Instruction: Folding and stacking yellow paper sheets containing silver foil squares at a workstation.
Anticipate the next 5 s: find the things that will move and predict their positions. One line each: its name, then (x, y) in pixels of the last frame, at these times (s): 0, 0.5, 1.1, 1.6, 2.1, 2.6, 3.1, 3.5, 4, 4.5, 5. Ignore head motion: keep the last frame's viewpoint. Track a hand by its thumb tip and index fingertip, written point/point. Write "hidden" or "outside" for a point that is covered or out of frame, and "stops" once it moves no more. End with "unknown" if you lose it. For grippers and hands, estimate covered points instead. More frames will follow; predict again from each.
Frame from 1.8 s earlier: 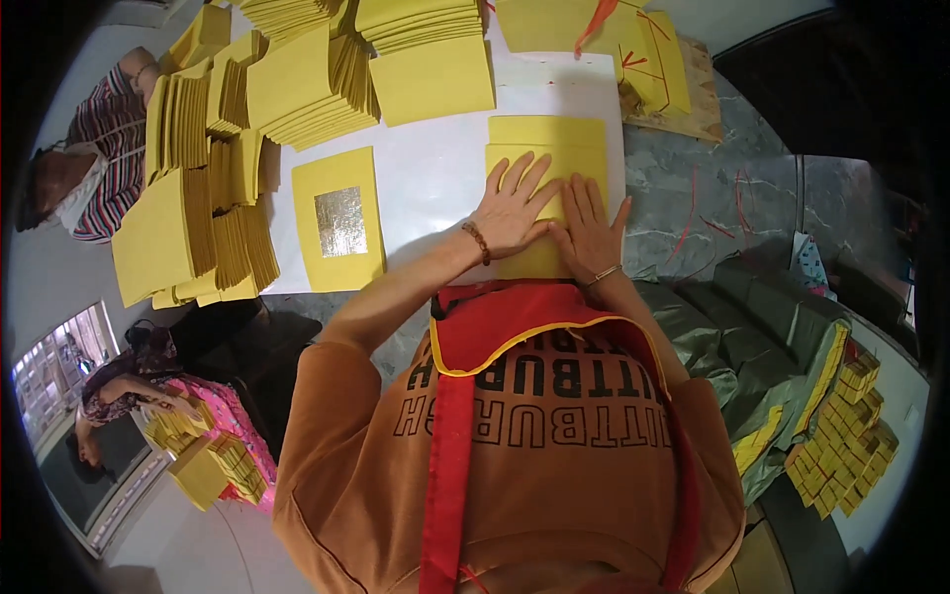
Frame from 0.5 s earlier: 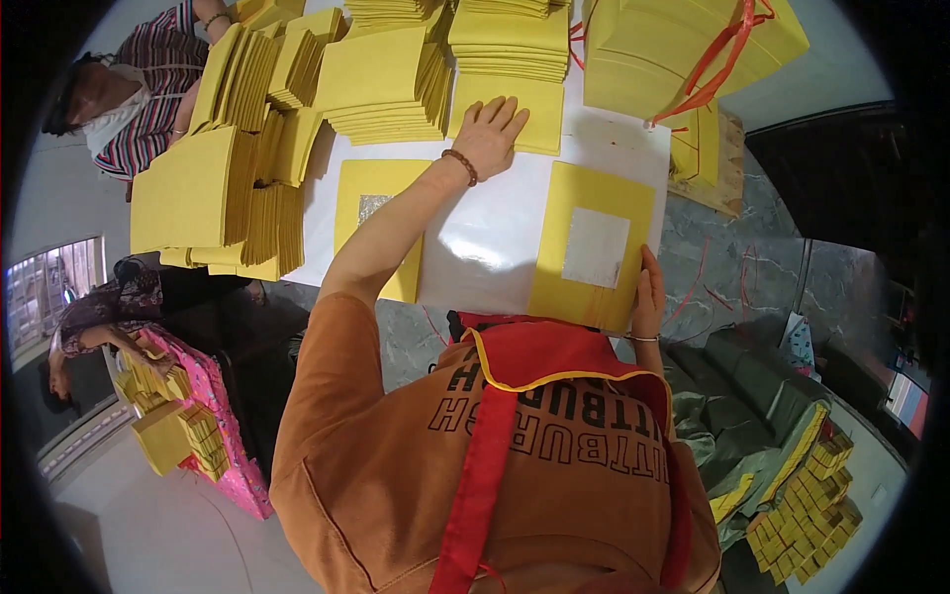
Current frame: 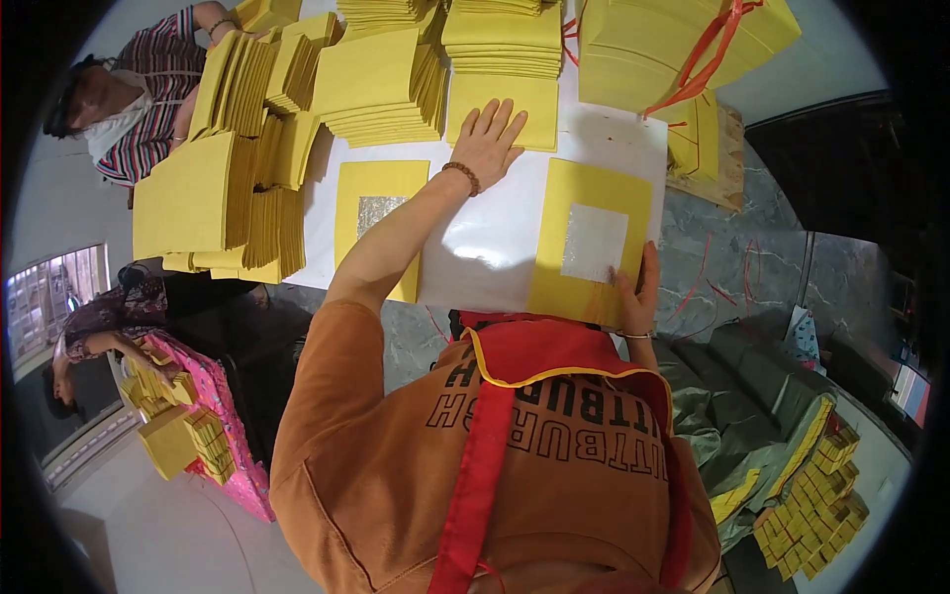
yellow paper sheets with silver foil: (592, 242) (592, 242) (592, 242) (590, 238) (589, 232) (591, 238) (590, 263) (594, 245) stops
left hand: (519, 149)/(522, 114) (548, 188)/(544, 152) (551, 294)/(566, 269) (560, 288)/(560, 281) (558, 262)/(556, 260) (531, 276)/(565, 244) (533, 272)/(556, 257) (547, 255)/(542, 246) (547, 237)/(539, 233) (589, 260)/(605, 232) (580, 276)/(600, 243)
right hand: (623, 273)/(643, 247) (611, 271)/(630, 246) (624, 275)/(630, 256) (630, 273)/(620, 265) (616, 282)/(619, 267) (624, 284)/(619, 270) (632, 306)/(624, 295) (622, 273)/(623, 266) (625, 257)/(638, 242) (622, 258)/(631, 248) (587, 278)/(608, 244)

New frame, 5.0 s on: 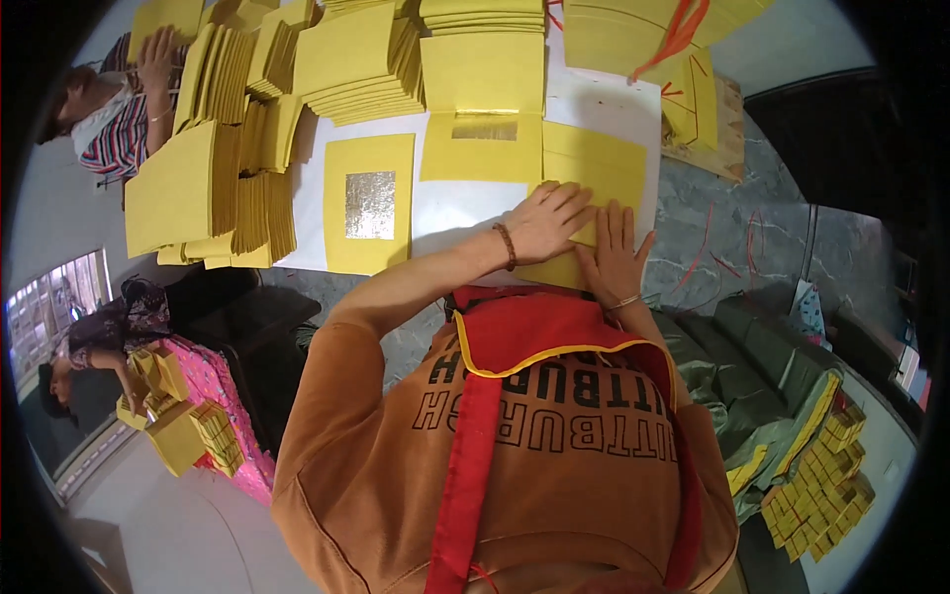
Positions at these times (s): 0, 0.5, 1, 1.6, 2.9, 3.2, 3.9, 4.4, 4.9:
yellow paper sheets with silver foil: (482, 101) (482, 101) (482, 101) (478, 70) hidden hidden hidden hidden hidden
yellow paper sheets with silver foil: (588, 203) (577, 230) (431, 258) (479, 109) (484, 78) stops
left hand: (574, 242)/(593, 207) (541, 216)/(556, 191) (413, 256)/(426, 243) (454, 136)/(466, 104) (467, 107)/(445, 86) (462, 111)/(446, 92) (499, 82)/(488, 57) (502, 85)/(493, 57) (505, 120)/(518, 87)
right hand: (582, 245)/(603, 208) (658, 182)/(654, 169) (486, 203)/(476, 190) (518, 114)/(501, 94) (531, 97)/(539, 87) (532, 102)/(543, 92) (533, 107)/(542, 94) (536, 114)/(535, 95) (643, 202)/(652, 181)

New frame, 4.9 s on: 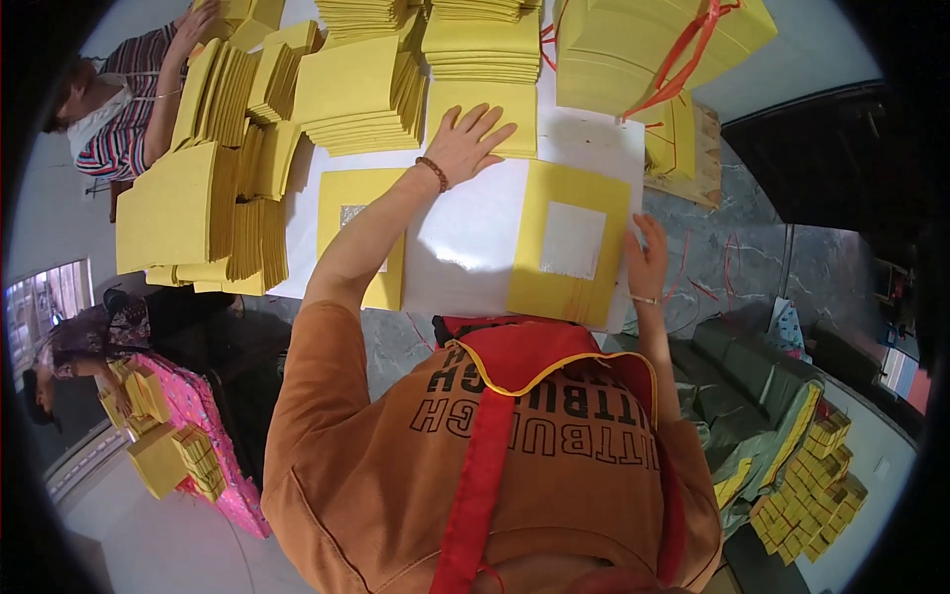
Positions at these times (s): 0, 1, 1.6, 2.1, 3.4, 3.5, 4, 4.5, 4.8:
left hand: (499, 158)/(513, 125) (537, 238)/(526, 197) (542, 317)/(563, 292) (554, 280)/(558, 273) (555, 304)/(557, 293) (555, 295)/(555, 289) (550, 293)/(550, 291) (553, 288)/(562, 266) (528, 267)/(551, 257)
right hand: (627, 237)/(637, 217) (612, 273)/(618, 256) (603, 290)/(607, 278) (633, 284)/(608, 280) (607, 289)/(606, 278) (610, 286)/(609, 275) (613, 282)/(611, 275) (603, 289)/(609, 272) (605, 294)/(610, 271)

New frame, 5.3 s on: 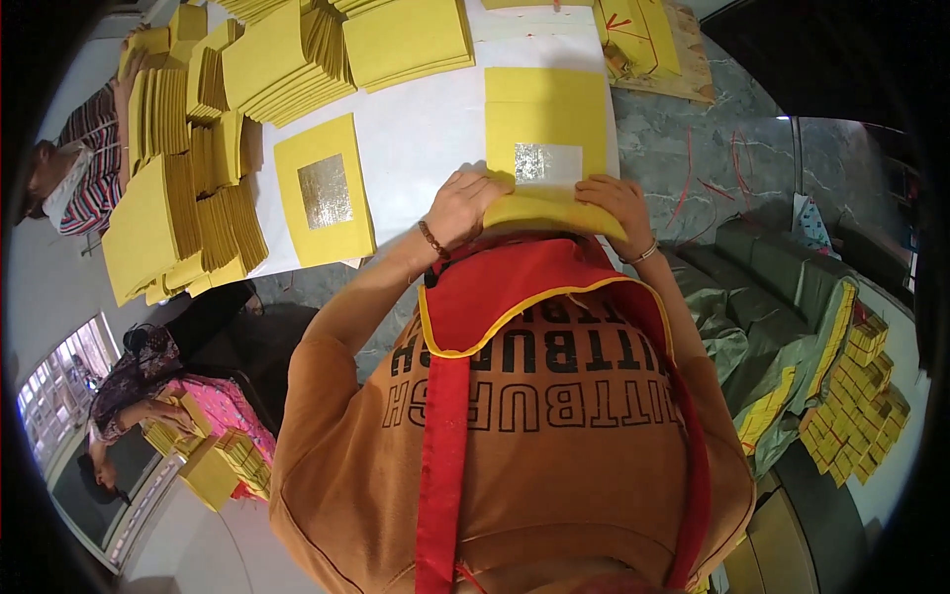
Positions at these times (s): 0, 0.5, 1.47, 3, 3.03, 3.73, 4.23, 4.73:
yellow paper sheets with silver foil: (548, 166) (550, 145) (549, 142) (412, 40) stops
left hand: (501, 200)/(512, 190) (504, 152)/(493, 149) (555, 175)/(561, 133) (425, 72)/(428, 34) (429, 73)/(429, 35) (427, 70)/(436, 34) (434, 74)/(448, 38) (434, 72)/(448, 37)
right hand: (588, 214)/(578, 195) (586, 171)/(599, 137) (559, 197)/(575, 151) (592, 182)/(600, 157) (592, 181)/(600, 156) (600, 174)/(605, 151) stops

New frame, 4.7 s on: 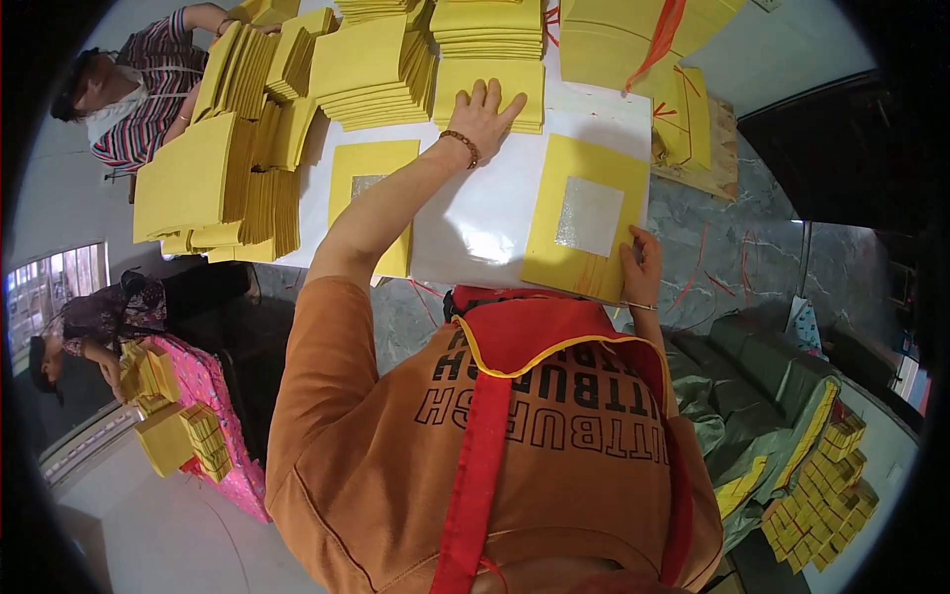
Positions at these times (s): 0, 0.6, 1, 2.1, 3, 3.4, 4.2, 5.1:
left hand: (500, 123)/(521, 95) (493, 121)/(517, 85) (495, 127)/(516, 88) (544, 236)/(559, 203) (554, 245)/(552, 244) (557, 241)/(554, 240) (523, 227)/(555, 210) (549, 199)/(531, 208)

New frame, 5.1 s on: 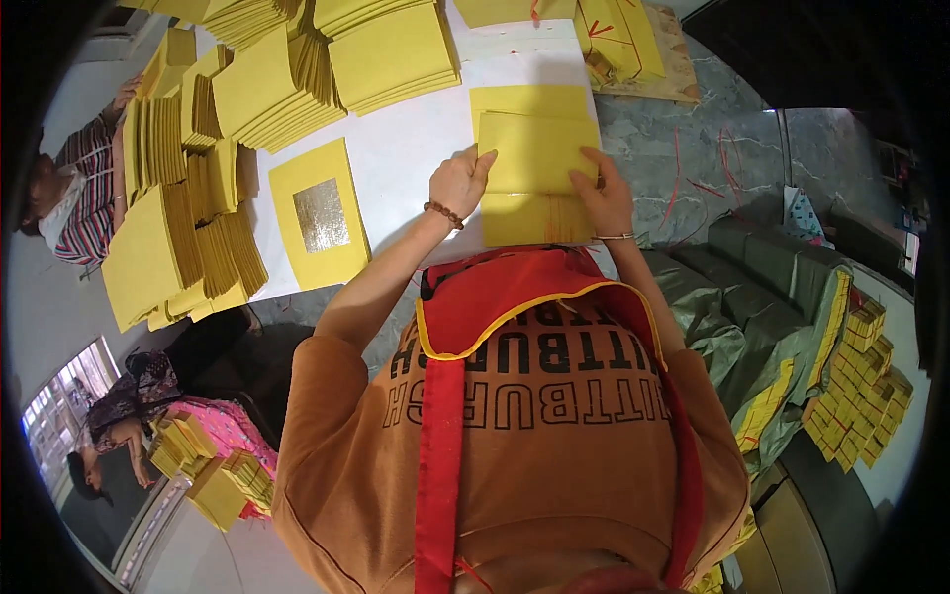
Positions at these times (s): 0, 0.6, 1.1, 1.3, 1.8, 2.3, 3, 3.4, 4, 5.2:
yellow paper sheets with silver foil: (539, 153) (533, 148) (533, 153) (535, 152) (520, 141) (391, 52) stops
left hand: (493, 155)/(478, 168) (486, 143)/(472, 141) (540, 183)/(547, 148) (541, 185)/(547, 148) (522, 157)/(537, 128) (379, 72)/(403, 38) (421, 93)/(412, 52) (413, 92)/(409, 46) (513, 241)/(535, 216) (507, 203)/(507, 201)
right hand: (576, 174)/(586, 149) (571, 164)/(580, 147) (552, 189)/(570, 152) (531, 212)/(552, 164) (636, 166)/(629, 151) (614, 177)/(608, 167) (606, 176)/(603, 166) (603, 179)/(602, 166) (579, 192)/(579, 178) (589, 177)/(580, 174)

